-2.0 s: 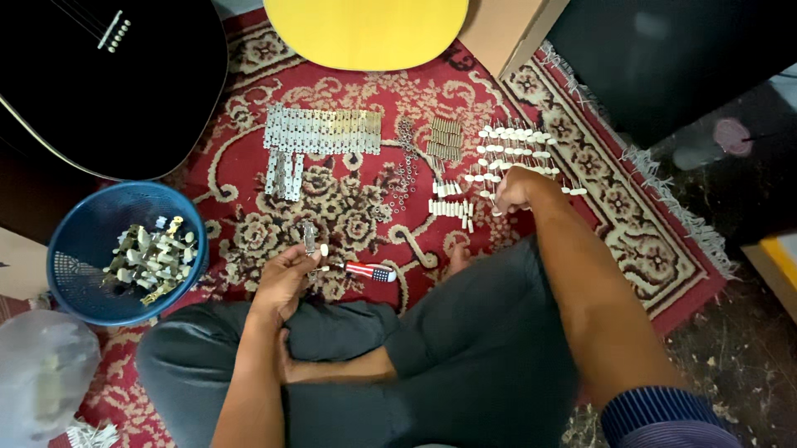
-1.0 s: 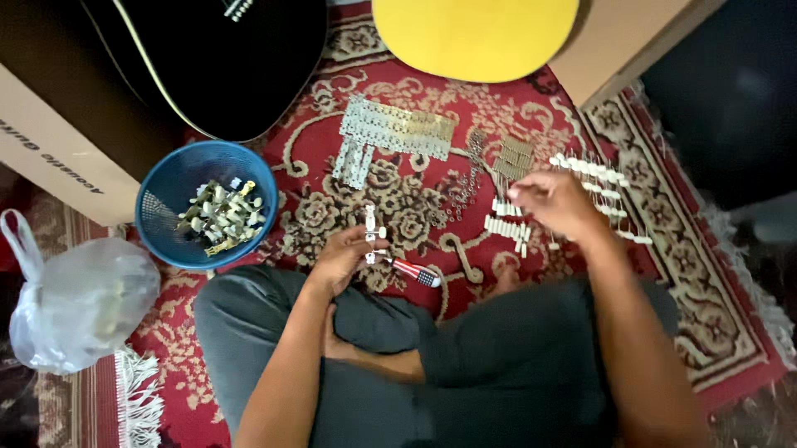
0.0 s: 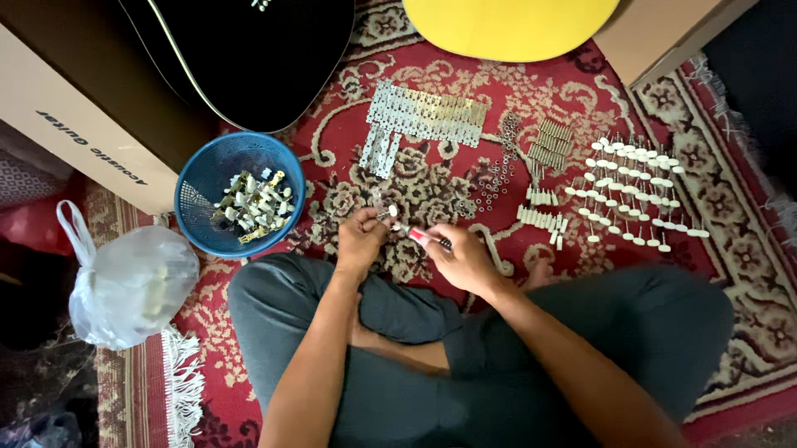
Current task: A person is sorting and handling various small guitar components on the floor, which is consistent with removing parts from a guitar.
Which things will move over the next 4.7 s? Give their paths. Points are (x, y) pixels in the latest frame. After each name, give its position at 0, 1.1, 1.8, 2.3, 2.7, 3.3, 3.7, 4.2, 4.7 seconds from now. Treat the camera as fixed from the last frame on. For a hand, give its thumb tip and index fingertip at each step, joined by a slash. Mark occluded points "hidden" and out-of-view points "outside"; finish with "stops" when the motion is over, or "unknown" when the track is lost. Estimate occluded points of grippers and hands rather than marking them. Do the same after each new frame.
left hand: (387, 221)/(383, 216) (390, 228)/(391, 215) (383, 232)/(384, 224) (389, 239)/(390, 227) (385, 229)/(387, 217) (382, 235)/(386, 224) stops
right hand: (427, 246)/(426, 242) (432, 235)/(420, 254) (414, 253)/(418, 247) (413, 257)/(419, 251) (419, 235)/(411, 251) (415, 249)/(412, 245) (419, 254)/(405, 236) (422, 239)/(419, 223) (418, 238)/(420, 227)

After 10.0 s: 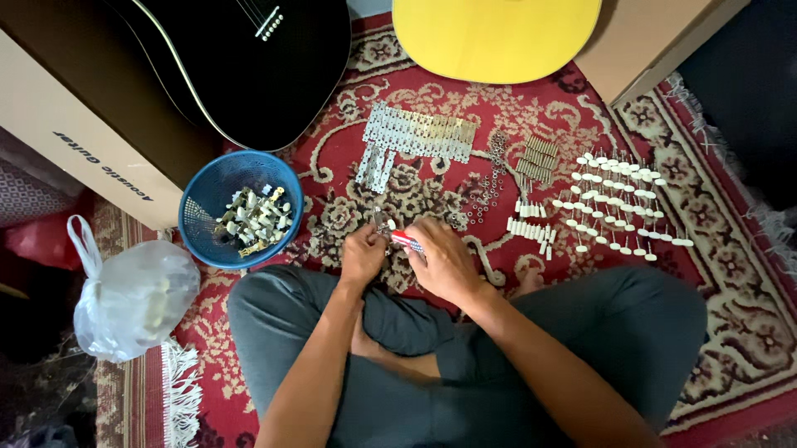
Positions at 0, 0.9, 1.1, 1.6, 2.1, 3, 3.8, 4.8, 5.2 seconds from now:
American flag screwdriver: (405, 240) (408, 235) (407, 236) (408, 238) (408, 238) (408, 237) (415, 239) (416, 236) (428, 235)
left hand: (381, 240)/(384, 244) (383, 244)/(387, 238) (386, 239)/(388, 227) (384, 239)/(386, 230) (382, 242)/(385, 234) (383, 241)/(388, 233) (380, 233)/(382, 229) stops
right hand: (407, 252)/(405, 236) (414, 246)/(412, 230) (417, 237)/(416, 227) (413, 241)/(414, 236) (408, 244)/(408, 231) (413, 245)/(407, 233) (423, 249)/(416, 234) (425, 247)/(421, 232) (436, 244)/(434, 233)

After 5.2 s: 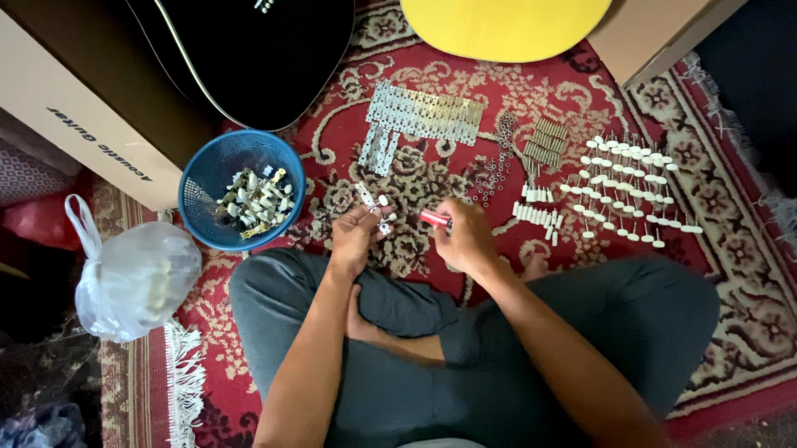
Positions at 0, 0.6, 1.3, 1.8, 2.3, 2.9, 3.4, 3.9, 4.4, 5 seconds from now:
metal tuner plate with white knobs: (375, 209) (401, 229) (402, 236) (400, 235) (396, 236) (396, 237) (395, 232) stops
American flag screwdriver: (433, 218) (437, 269) stops
left hand: (378, 210)/(381, 206) (408, 233)/(408, 229) (405, 236)/(411, 232) (404, 235)/(410, 230) (406, 240)/(410, 230) (403, 242)/(412, 230) (410, 237)/(409, 230) stops
right hand: (441, 227)/(438, 216) (421, 237)/(406, 240) (419, 249)/(412, 244) (417, 242)/(413, 242) (411, 247)/(414, 247) (411, 248)/(414, 249) (416, 235)/(417, 236) (418, 231)/(416, 233) (417, 226)/(413, 224) (413, 229)/(410, 233)

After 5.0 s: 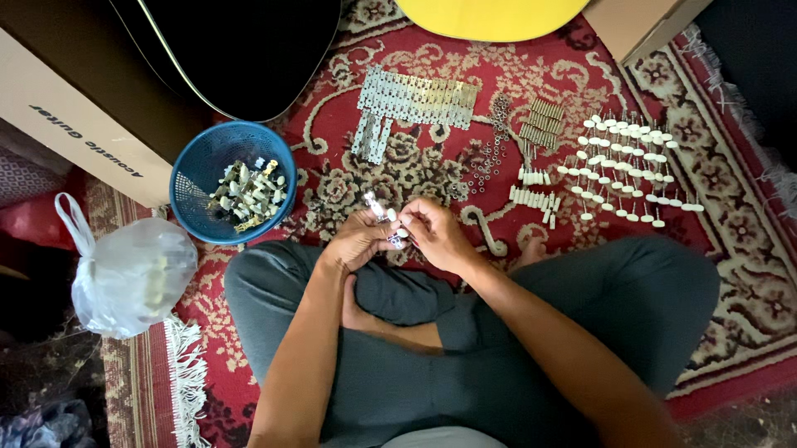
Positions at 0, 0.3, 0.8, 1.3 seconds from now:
right hand: (405, 218)/(402, 221) (406, 214)/(402, 216) (405, 220)/(400, 218) (473, 193)/(471, 191)

